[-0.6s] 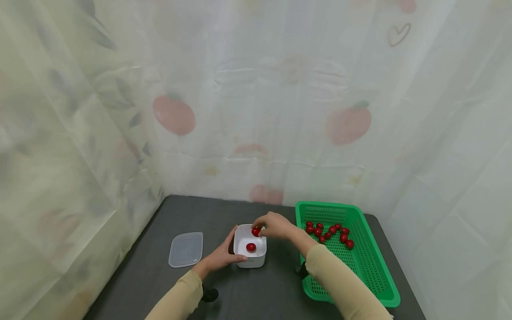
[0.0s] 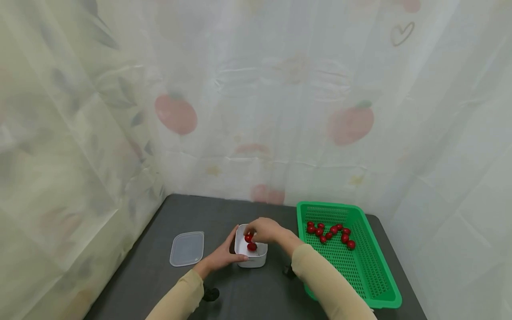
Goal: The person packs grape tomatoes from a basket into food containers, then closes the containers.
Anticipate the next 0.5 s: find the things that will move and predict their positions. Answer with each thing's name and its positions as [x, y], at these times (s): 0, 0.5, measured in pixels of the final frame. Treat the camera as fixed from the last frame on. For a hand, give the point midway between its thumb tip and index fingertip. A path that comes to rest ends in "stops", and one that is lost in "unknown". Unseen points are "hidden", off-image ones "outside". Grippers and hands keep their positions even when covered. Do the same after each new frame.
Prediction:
red grape tomato: [248, 237] [247, 252]

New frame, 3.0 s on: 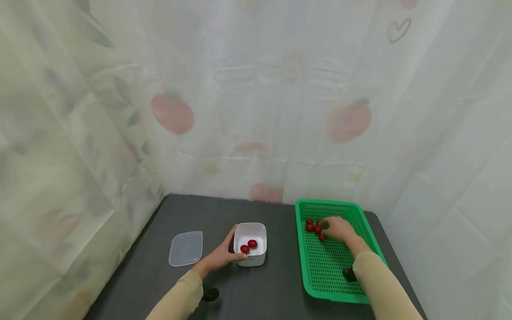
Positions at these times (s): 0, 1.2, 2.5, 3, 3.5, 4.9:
red grape tomato: [322, 237] [320, 239] [321, 239] [319, 225] [305, 218] [261, 227]
right hand: [317, 230] [316, 240] [317, 241] [314, 226] [301, 220] [254, 229]

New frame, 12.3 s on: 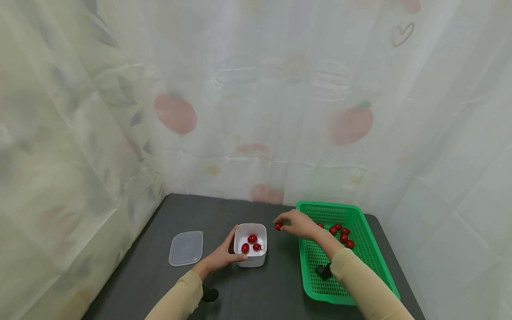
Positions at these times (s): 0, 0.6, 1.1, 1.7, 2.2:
red grape tomato: [278, 226] [269, 230] [260, 236] [257, 238] [259, 251]
right hand: [271, 227] [262, 232] [253, 237] [249, 241] [248, 245]

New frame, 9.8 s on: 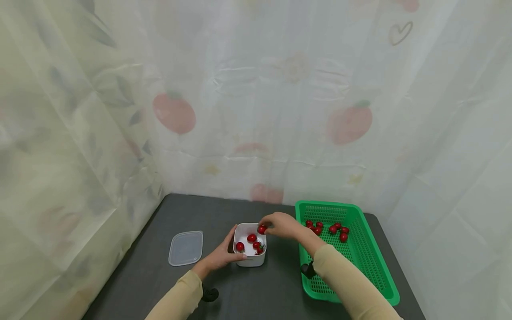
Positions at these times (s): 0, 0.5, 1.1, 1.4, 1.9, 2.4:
red grape tomato: [262, 229] [257, 230] [253, 233] [253, 235] [251, 242] [252, 250]
right hand: [256, 231] [251, 232] [247, 237] [246, 240] [246, 243] unknown

